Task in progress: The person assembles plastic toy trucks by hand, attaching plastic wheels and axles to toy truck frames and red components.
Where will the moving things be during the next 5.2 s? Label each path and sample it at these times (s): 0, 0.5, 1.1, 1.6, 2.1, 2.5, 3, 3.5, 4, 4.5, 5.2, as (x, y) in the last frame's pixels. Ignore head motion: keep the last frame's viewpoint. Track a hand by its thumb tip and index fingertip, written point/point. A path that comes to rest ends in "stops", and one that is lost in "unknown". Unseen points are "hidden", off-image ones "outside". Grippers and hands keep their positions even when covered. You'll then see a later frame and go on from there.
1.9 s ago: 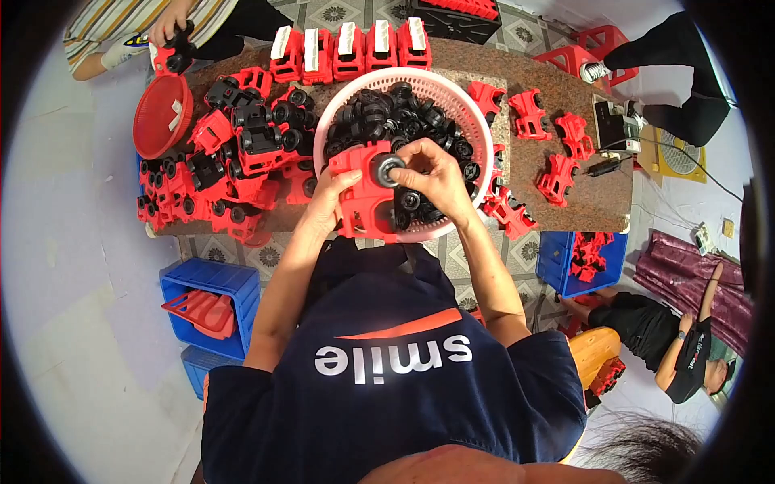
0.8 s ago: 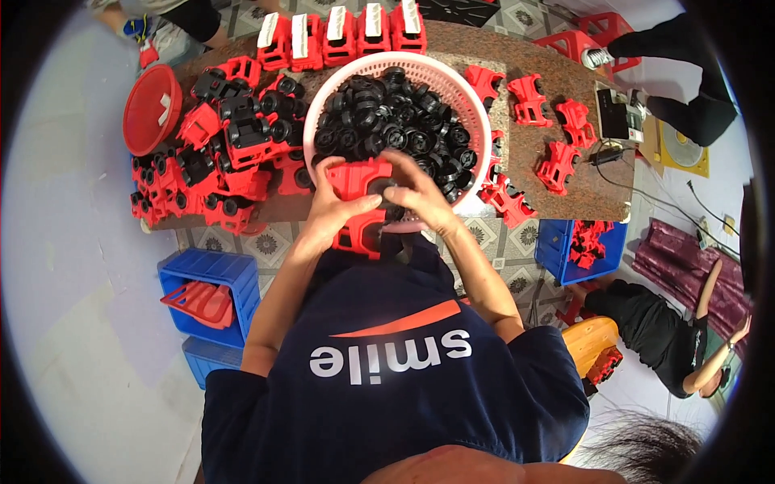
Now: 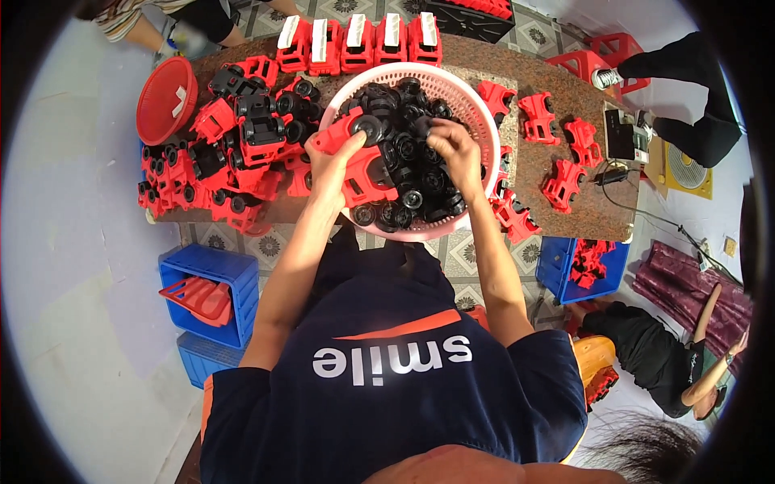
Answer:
red toy truck body: (356, 160) (367, 157) (371, 171) (366, 220) (374, 190) (371, 216) (365, 220) (355, 163) (369, 165) (375, 182) (311, 216)
black plastic wheel: (368, 129) (384, 129) (388, 150) hidden hidden hidden hidden hidden hidden hidden hidden
black plastic wheel: (423, 128) (396, 175) (404, 198) hidden hidden hidden hidden hidden hidden hidden hidden
black plastic wheel: hidden hidden hidden hidden (401, 173) (396, 208) (389, 215) (363, 133) (382, 141) (398, 177) (312, 196)
black plastic wheel: hidden hidden hidden hidden hidden hidden hidden (422, 144) (400, 186) (400, 220) (338, 222)
left hand: (357, 133)/(333, 127) (380, 138)/(346, 117) (383, 184)/(346, 139) (342, 201)/(369, 165) (380, 169)/(363, 147) (385, 212)/(368, 163) (380, 225)/(361, 172) (360, 143)/(335, 129) (396, 193)/(363, 142) (395, 223)/(343, 152) (335, 228)/(291, 207)
right hand: (428, 141)/(431, 132) (404, 178)/(414, 137) (401, 195)/(398, 156) (442, 135)/(431, 120) (405, 176)/(406, 157) (395, 208)/(391, 168) (404, 195)/(389, 169) (426, 142)/(426, 129) (399, 183)/(400, 153) (390, 175)/(394, 147) (497, 158)/(506, 146)

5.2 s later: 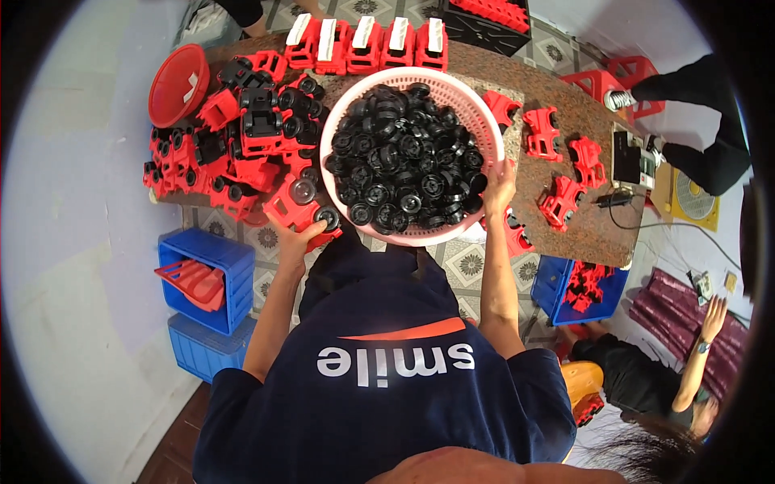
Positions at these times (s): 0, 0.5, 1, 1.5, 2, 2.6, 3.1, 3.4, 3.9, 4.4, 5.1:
red toy truck body: (300, 209) (334, 194) (338, 162) (351, 159) stops
red toy truck body: (542, 133) (542, 133) (541, 129) (457, 170) (422, 174) (416, 236) (427, 167) (438, 155) (441, 155) (427, 157) (419, 197)
black plastic wheel: (303, 190) (343, 178) hidden hidden hidden hidden hidden hidden hidden hidden hidden
black plastic wheel: (326, 218) (355, 208) hidden hidden hidden hidden hidden hidden hidden hidden hidden
black plastic wheel: hidden hidden hidden hidden (482, 133) (437, 226) (436, 136) (450, 128) (459, 124) (453, 143) hidden
black plastic wheel: hidden hidden hidden hidden hidden hidden hidden (483, 163) (466, 174) (447, 195) (431, 242)
left hand: (322, 224)/(282, 199) (351, 211)/(305, 182) (350, 176)/(317, 159) (474, 170)/(436, 126) (436, 163)/(405, 137) (431, 231)/(413, 195) (433, 140)/(419, 129) (449, 135)/(416, 121) (456, 131)/(430, 101) (446, 196)/(399, 120) (430, 211)/(399, 138)
right hand: (495, 167)/(505, 156) (521, 171)/(532, 162) (535, 137)/(556, 136) (489, 182)/(492, 169) (490, 132)/(490, 128) (439, 223)/(439, 196) (478, 123)/(478, 115) (490, 162)/(483, 149) (472, 172)/(470, 146) (468, 184)/(479, 135) (436, 215)/(449, 153)

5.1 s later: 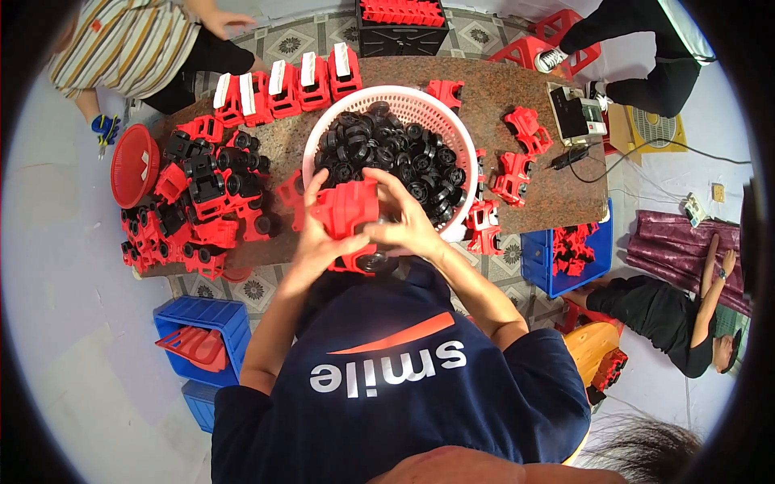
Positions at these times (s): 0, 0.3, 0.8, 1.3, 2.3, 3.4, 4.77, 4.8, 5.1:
red toy truck body: (348, 221) (337, 268) (350, 214) (344, 210) (308, 196) (273, 175) (277, 163) stops
red toy truck body: (511, 178) (511, 178) (511, 178) (511, 178) (511, 178) (513, 171) (350, 209) (349, 209) (351, 239)
black plastic wheel: hidden hidden hidden (367, 194) (314, 167) (286, 168) hidden hidden hidden
black plastic wheel: hidden hidden hidden hidden (359, 148) (284, 198) hidden hidden hidden
black plastic wheel: hidden hidden hidden hidden hidden hidden (368, 184) (368, 186) (371, 223)
left hand: (360, 231)/(320, 172) (320, 238)/(334, 216) (332, 211)/(326, 181) (352, 199)/(326, 173) (308, 176)/(284, 173) (280, 191)/(252, 156) (355, 191)/(328, 172) (358, 194)/(330, 172) (364, 229)/(341, 202)
right hand: (367, 233)/(365, 172) (372, 277)/(334, 242) (389, 113)/(390, 104) (369, 196)/(373, 167) (367, 144)/(358, 139) (501, 176)/(536, 173) (371, 186)/(379, 173) (368, 190)/(376, 177) (368, 223)/(359, 192)

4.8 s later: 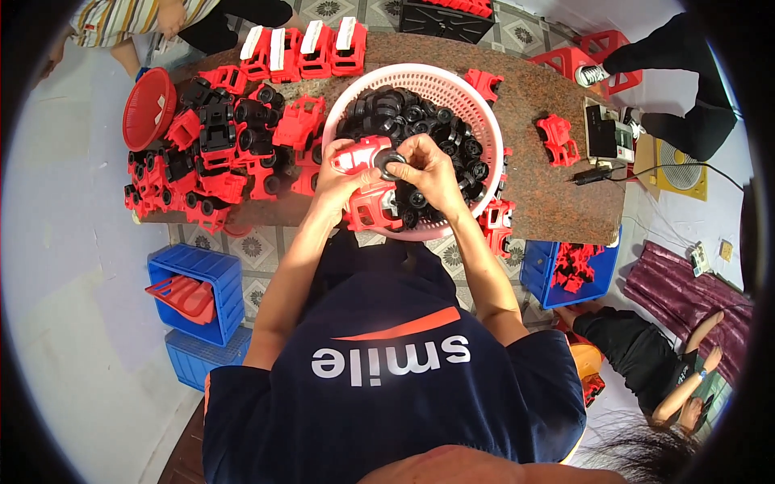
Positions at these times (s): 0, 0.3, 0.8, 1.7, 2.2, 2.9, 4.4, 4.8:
red toy truck body: (367, 184) (364, 215) (334, 173) (349, 172) (354, 229) (359, 182) (338, 191) (270, 177)
black plastic wheel: (390, 163) (386, 202) (342, 141) (359, 144) hidden hidden hidden hidden
black plastic wheel: hidden hidden hidden hidden hidden (382, 164) (344, 165) (269, 162)
black plastic wheel: hidden hidden hidden hidden hidden hidden (367, 205) (298, 177)
left hand: (379, 170)/(352, 142) (379, 207)/(359, 175) (336, 148)/(314, 138) (377, 184)/(337, 147) (326, 237)/(356, 188) (355, 199)/(327, 141) (357, 207)/(313, 164) (294, 180)/(233, 176)
right hand: (389, 167)/(400, 156) (384, 201)/(379, 168) (391, 115)/(397, 107) (377, 178)/(366, 153) (368, 178)/(354, 143) (388, 165)/(395, 150) (362, 202)/(362, 167) (492, 189)/(517, 182)

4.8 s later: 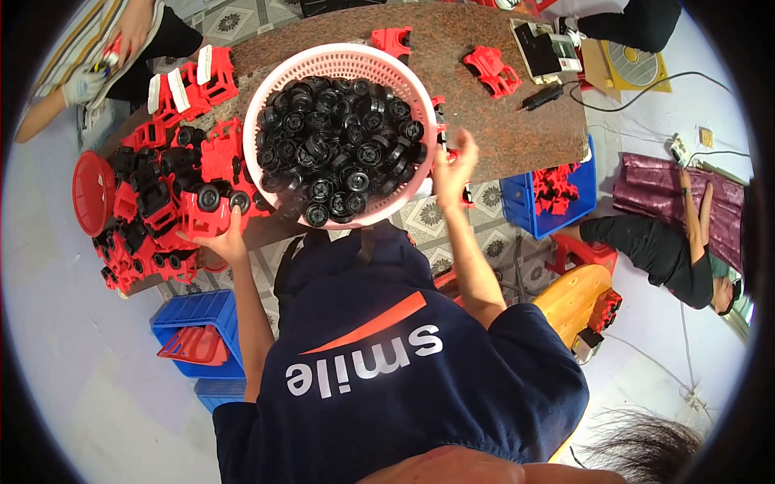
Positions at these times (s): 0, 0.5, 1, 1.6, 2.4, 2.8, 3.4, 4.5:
red toy truck body: (213, 212) (215, 197) (206, 192) stops
red toy truck body: (453, 181) (479, 170) (253, 210) (224, 206) (240, 232) (229, 201) (219, 214) (263, 326)
black plastic wheel: (208, 197) (213, 181) (208, 177) stops
black plastic wheel: (239, 202) (242, 188) hidden hidden hidden hidden hidden (239, 180)
black plastic wheel: hidden hidden hidden (286, 163) (286, 187) (263, 150) (263, 150) (293, 250)
black plastic wheel: hidden hidden hidden hidden hidden (322, 137) (286, 189) (310, 292)
left hand: (235, 207)/(180, 225) (221, 194)/(188, 212) (273, 208)/(255, 164) (266, 174)/(245, 155) (276, 199)/(261, 176) (254, 163)/(238, 156) (254, 165)/(237, 152) (281, 274)/(254, 237)
right hand: (435, 145)/(460, 130) (463, 173)/(499, 165) (302, 199)/(306, 167) (289, 158)/(300, 150) (275, 174)/(279, 154) (321, 135)/(324, 120) (285, 189)/(287, 178) (300, 293)/(297, 249)

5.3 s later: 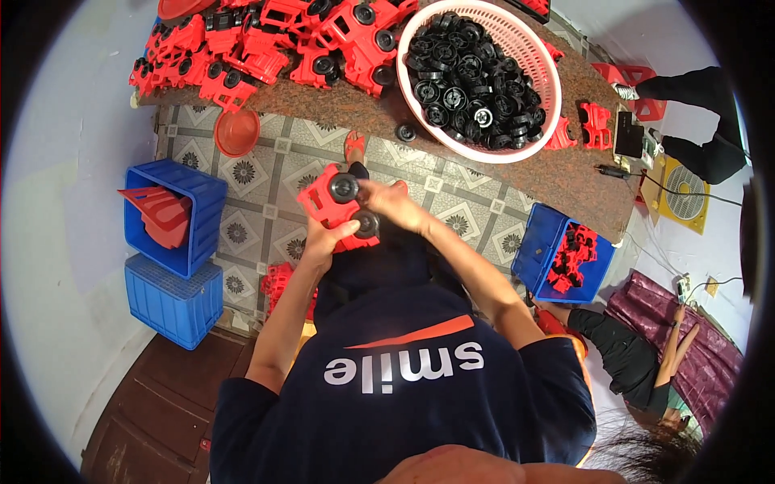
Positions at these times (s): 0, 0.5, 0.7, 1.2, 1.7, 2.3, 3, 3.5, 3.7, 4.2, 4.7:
red toy truck body: (338, 208) (333, 154) (366, 154) (396, 46) (445, 83) (426, 60) (429, 65) (431, 61) (440, 65) outside (386, 1)
black plastic wheel: (344, 188) (318, 119) (389, 115) hidden hidden hidden hidden hidden hidden hidden hidden
black plastic wheel: (364, 224) (291, 165) (329, 138) hidden hidden hidden hidden hidden hidden hidden hidden
black plastic wheel: (406, 131) (404, 126) (418, 112) (459, 71) (482, 86) (445, 38) (453, 48) (452, 46) (456, 44) outside outside
black plastic wheel: hidden hidden hidden hidden hidden hidden (462, 82) (458, 81) (461, 91) (422, 48) (393, 22)
left hand: (357, 224)/(335, 190) (301, 143)/(361, 139) (349, 130)/(388, 133) (410, 28)/(397, 13) (471, 90)/(443, 39) (448, 41)/(413, 29) (444, 44)/(435, 36) (450, 43)/(418, 34) (466, 68)/(434, 43) (422, 3)/outside (395, 13)/outside
right hand: (362, 199)/(356, 185) (399, 125)/(402, 121) (421, 93)/(400, 91) (469, 74)/(472, 65) (480, 73)/(487, 62) (483, 57)/(489, 48) (470, 82)/(471, 72) (468, 79)/(472, 65) (473, 86)/(469, 69) (528, 112)/(559, 105) (545, 133)/(561, 127)

